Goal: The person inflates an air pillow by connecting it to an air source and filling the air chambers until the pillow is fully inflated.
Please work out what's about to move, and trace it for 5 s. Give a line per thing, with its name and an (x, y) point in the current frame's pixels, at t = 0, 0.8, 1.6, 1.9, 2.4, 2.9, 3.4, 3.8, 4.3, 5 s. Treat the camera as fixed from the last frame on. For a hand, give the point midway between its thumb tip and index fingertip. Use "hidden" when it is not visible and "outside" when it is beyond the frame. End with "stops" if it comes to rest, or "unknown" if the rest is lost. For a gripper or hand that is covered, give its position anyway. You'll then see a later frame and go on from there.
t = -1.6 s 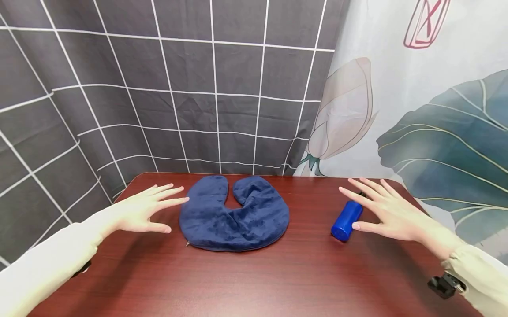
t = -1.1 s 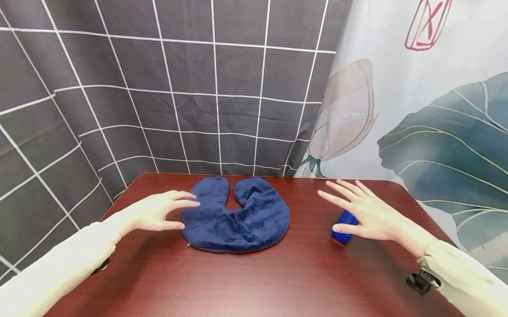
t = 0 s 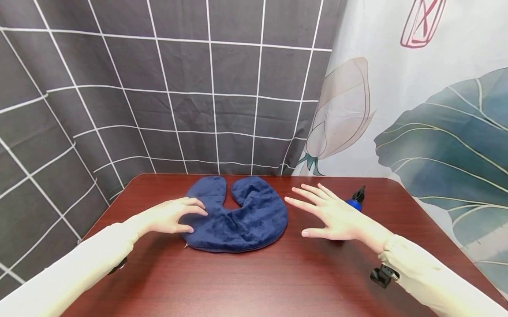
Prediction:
left hand: (202, 224) (203, 235) (207, 243) (208, 243) (210, 242) (215, 243) (207, 249) (212, 251) (221, 250) (233, 246)
right hand: (298, 218) (287, 223) (277, 226) (275, 234) (272, 241) (271, 242) (273, 242) (272, 243) (273, 244) (267, 246)

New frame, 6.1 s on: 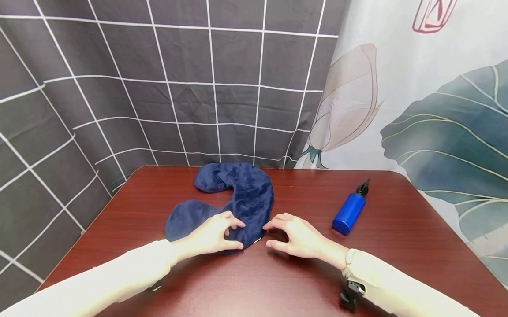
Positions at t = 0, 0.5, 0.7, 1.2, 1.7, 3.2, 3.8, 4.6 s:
left hand: (246, 238) (244, 249) (246, 249) (244, 243) (243, 241) (245, 242) (244, 244) (240, 246)
right hand: (268, 238) (268, 242) (267, 244) (264, 244) (260, 240) (267, 236) (275, 228) (278, 219)

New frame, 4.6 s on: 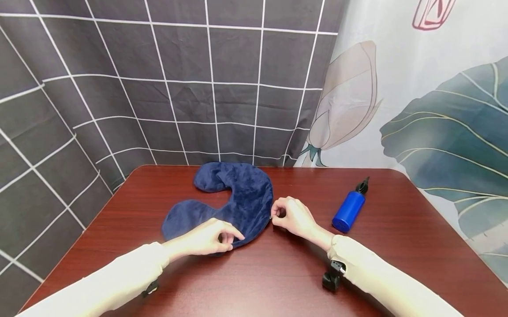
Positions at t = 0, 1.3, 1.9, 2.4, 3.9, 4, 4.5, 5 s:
left hand: (240, 245) (230, 253) (254, 241) (254, 245) (254, 247) stops
right hand: (278, 218) (282, 210) (282, 211) (282, 211) (283, 196) (284, 196) (284, 193) (283, 186)

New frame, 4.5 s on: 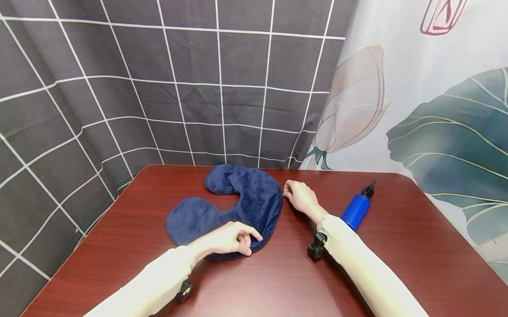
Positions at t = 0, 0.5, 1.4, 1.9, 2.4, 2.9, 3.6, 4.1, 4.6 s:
left hand: (258, 251) (258, 250) (257, 252) (257, 252) (258, 253) (258, 252) (258, 252) (256, 252) (265, 230)
right hand: (289, 195) (289, 188) (287, 185) (286, 187) (286, 198) (286, 205) (284, 212) stops

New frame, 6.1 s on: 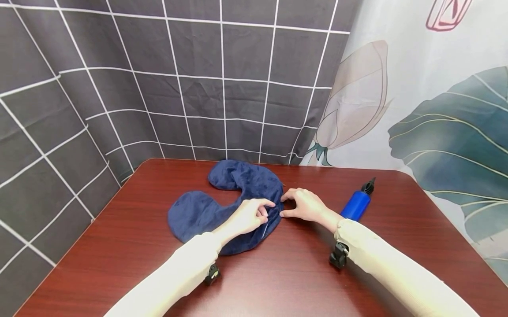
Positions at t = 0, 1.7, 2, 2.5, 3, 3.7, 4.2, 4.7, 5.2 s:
left hand: (274, 213) (243, 199) (244, 205) (244, 213) (250, 209) (249, 202) (250, 207) (251, 208) (249, 203)

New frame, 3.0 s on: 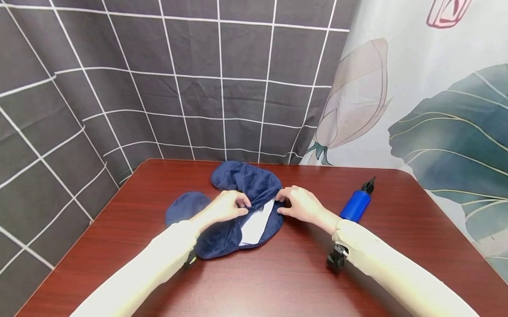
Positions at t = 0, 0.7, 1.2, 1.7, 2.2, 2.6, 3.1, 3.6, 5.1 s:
left hand: (249, 209) (248, 202) (250, 208) (251, 208) (249, 203) (254, 212) (254, 219) stops
right hand: (281, 207) (280, 196) (267, 196) (269, 202) (275, 211) (276, 215) (277, 223) (270, 218) (266, 216)

